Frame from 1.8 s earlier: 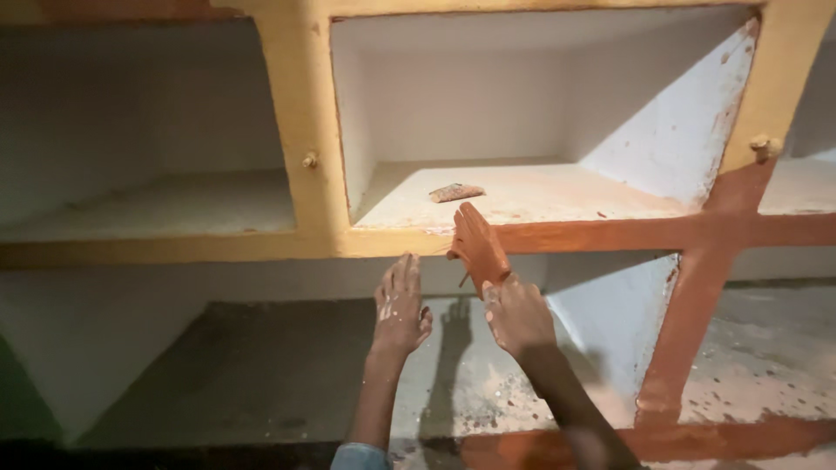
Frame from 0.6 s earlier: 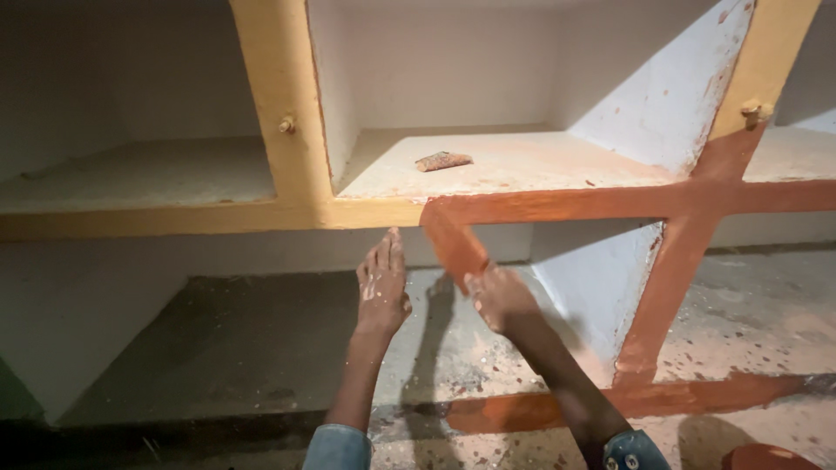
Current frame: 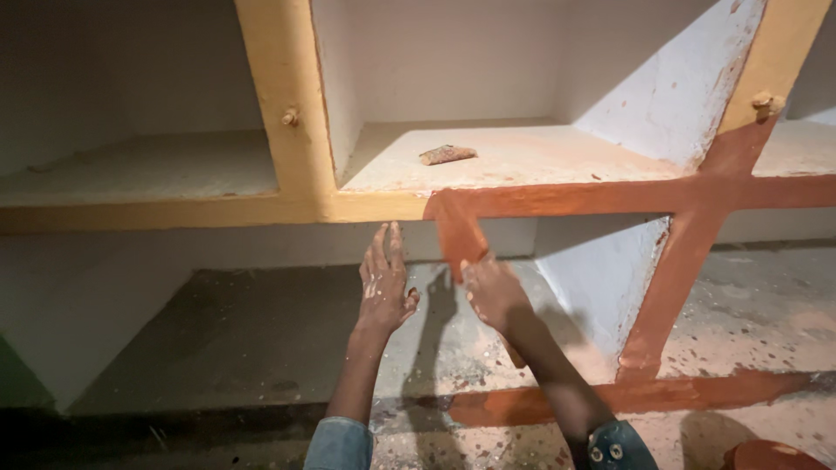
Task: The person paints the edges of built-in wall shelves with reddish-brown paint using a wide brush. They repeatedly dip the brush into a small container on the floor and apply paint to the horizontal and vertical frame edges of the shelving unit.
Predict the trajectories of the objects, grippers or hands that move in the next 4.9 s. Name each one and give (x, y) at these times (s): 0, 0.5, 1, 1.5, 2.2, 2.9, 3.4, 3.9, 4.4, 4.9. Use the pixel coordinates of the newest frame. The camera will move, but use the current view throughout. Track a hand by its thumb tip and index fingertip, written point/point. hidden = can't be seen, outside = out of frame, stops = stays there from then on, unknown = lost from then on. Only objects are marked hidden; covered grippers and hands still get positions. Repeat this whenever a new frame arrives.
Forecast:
wide paintbrush coated in reddish-brown paint: (469, 255) (472, 256) (465, 241) (457, 287) (460, 239) (551, 239) (445, 256) (556, 242) (468, 256) (426, 282)
left hand: (410, 296)/(393, 227) (413, 291)/(390, 224) (415, 293)/(387, 228) (424, 289)/(387, 226) (414, 286)/(384, 227) (419, 298)/(400, 238) (407, 287)/(399, 236) (418, 281)/(401, 230) (408, 268)/(385, 224) (366, 272)/(355, 246)
right hand: (462, 275)/(463, 255) (474, 275)/(477, 277) (459, 271)/(464, 253) (466, 317)/(457, 300) (460, 268)/(470, 257) (538, 254)/(540, 250) (451, 261)/(450, 273) (552, 236)/(544, 249) (460, 262)/(461, 279) (432, 313)/(428, 295)

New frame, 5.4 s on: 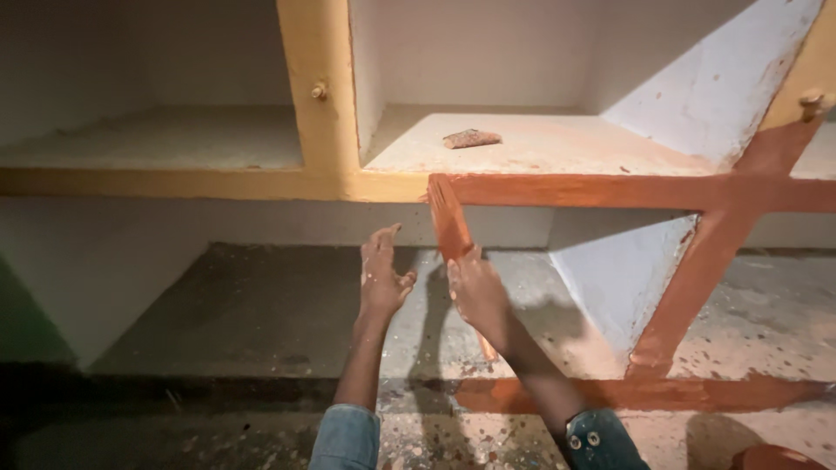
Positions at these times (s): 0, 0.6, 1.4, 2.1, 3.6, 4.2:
wide paintbrush coated in reddish-brown paint: (456, 245) (481, 233) (455, 273) (452, 234) (440, 260) (487, 224)
left hand: (411, 275)/(396, 229) (406, 268)/(394, 231) (397, 258)/(389, 227) (402, 273)/(384, 220) (393, 277)/(378, 227) (393, 273)/(381, 225)
right hand: (456, 284)/(454, 263) (480, 245)/(486, 249) (456, 287)/(463, 284) (447, 254)/(459, 255) (450, 295)/(451, 287) (487, 243)/(485, 263)

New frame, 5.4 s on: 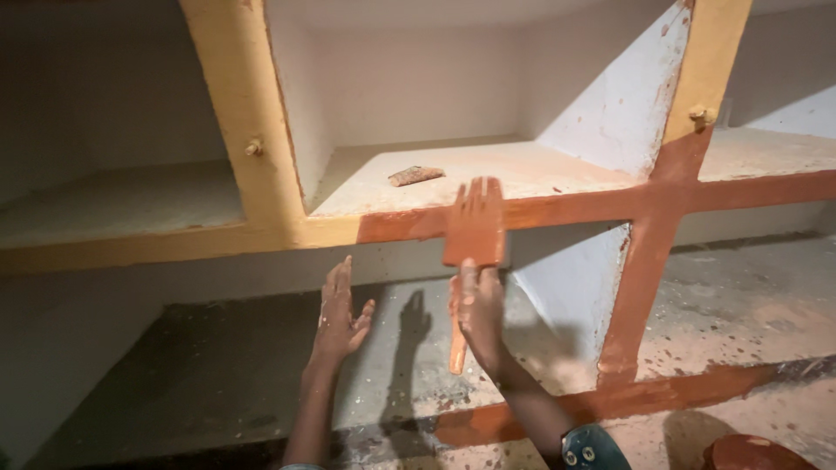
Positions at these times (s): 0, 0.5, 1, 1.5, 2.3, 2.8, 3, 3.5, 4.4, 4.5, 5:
wide paintbrush coated in reddish-brown paint: (472, 258) (407, 273) (374, 281) (389, 298) (640, 363) outside outside outside outside outside outside
left hand: (355, 315)/(348, 259) (340, 299)/(317, 253) (304, 300)/(291, 260) (316, 303)/(298, 261) (527, 286)/(504, 254) (691, 464)/(691, 422) outside/(716, 457) outside outside outside outside
right hand: (469, 258)/(461, 271) (407, 279)/(408, 295) (368, 285)/(385, 287) (397, 321)/(389, 307) (669, 395)/(657, 386) outside outside outside outside outside outside

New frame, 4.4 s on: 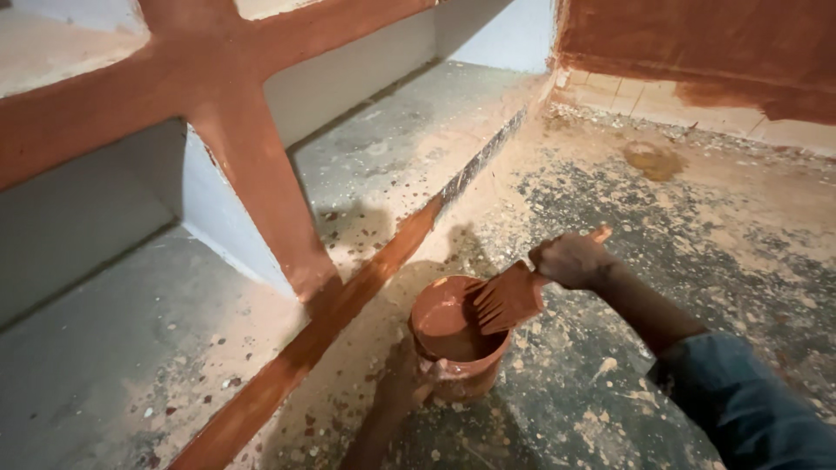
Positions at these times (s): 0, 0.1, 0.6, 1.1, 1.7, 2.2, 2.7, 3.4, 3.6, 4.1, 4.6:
wide paintbrush coated in reddish-brown paint: (528, 287) (537, 282) (505, 309) (527, 298) (503, 312) (543, 308) (532, 289) (520, 322) (504, 306) (268, 262) hidden
left hand: (442, 365)/(410, 332) (440, 373)/(410, 336) (437, 377)/(410, 342) (435, 380)/(412, 336) (434, 381)/(411, 342) (436, 382)/(411, 337) (432, 384)/(412, 345) (368, 404)/(357, 360) (282, 424)/(269, 378) outside unknown
right hand: (531, 264)/(541, 262) (552, 265)/(561, 255) (523, 310)/(535, 307) (530, 293)/(569, 307) (508, 312)/(559, 306) (550, 306)/(588, 318) (551, 291)/(556, 277) (548, 317)/(539, 305) (537, 302)/(536, 292) (300, 308)/(321, 308) unknown

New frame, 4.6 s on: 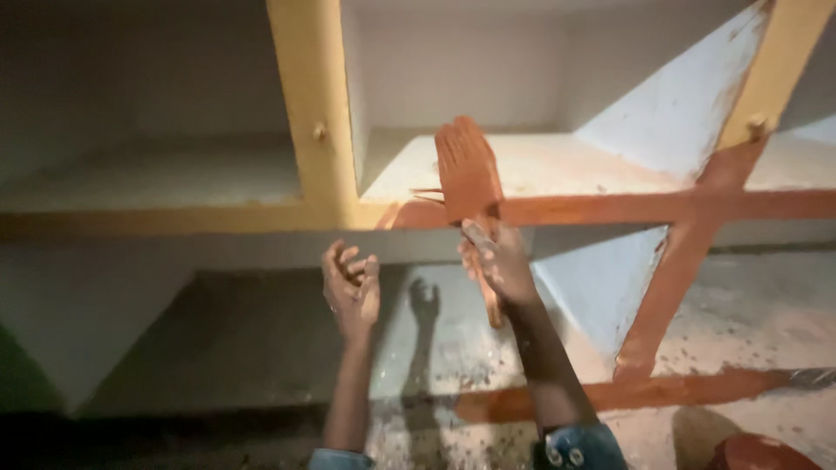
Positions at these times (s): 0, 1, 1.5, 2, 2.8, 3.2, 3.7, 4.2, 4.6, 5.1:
wide paintbrush coated in reddish-brown paint: (477, 209) (458, 228) (444, 234) (435, 251) (403, 284) (435, 247) (458, 235) (412, 272) (411, 266) (433, 250)
left hand: (373, 260)/(345, 244) (383, 251)/(356, 219) (400, 268)/(373, 231) (377, 272)/(349, 231) (358, 247)/(332, 217) (369, 249)/(357, 228) (371, 257)/(355, 235) (362, 257)/(345, 236) (360, 252)/(343, 234) (362, 260)/(349, 240)
right hand: (466, 225)/(464, 243) (441, 236)/(443, 254) (434, 255)/(440, 260) (424, 266)/(429, 267) (397, 297)/(412, 311) (424, 262)/(434, 281) (440, 244)/(444, 259) (401, 286)/(412, 300) (400, 278)/(414, 296) (418, 254)/(419, 275)

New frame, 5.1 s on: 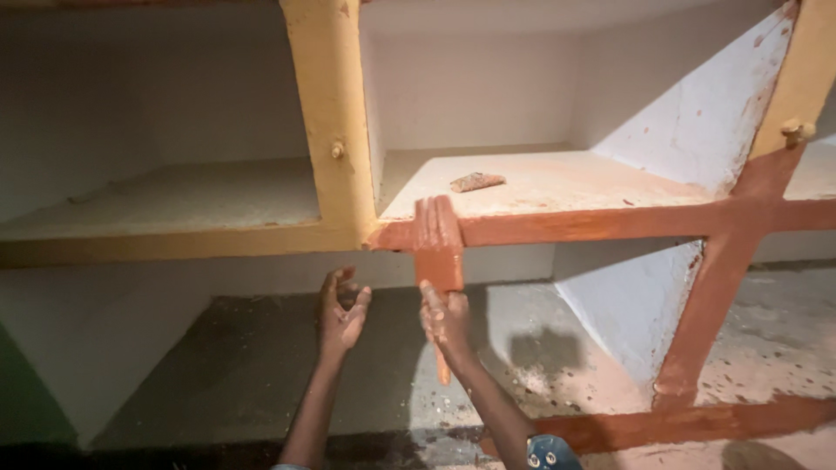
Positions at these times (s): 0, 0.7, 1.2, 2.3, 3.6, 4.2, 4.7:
wide paintbrush coated in reddish-brown paint: (440, 278) (407, 293) (419, 281) (422, 278) (410, 274) (407, 271) (387, 308)
left hand: (366, 292)/(351, 272) (355, 293)/(339, 271) (348, 294)/(331, 277) (335, 390)/(322, 327) (117, 429)/(93, 379) (328, 337)/(310, 320) (314, 343)/(292, 314)
right hand: (425, 284)/(427, 305) (402, 306)/(414, 322) (412, 288)/(423, 317) (411, 285)/(419, 308) (403, 282)/(409, 306) (399, 280)/(406, 312) (378, 314)/(394, 337)

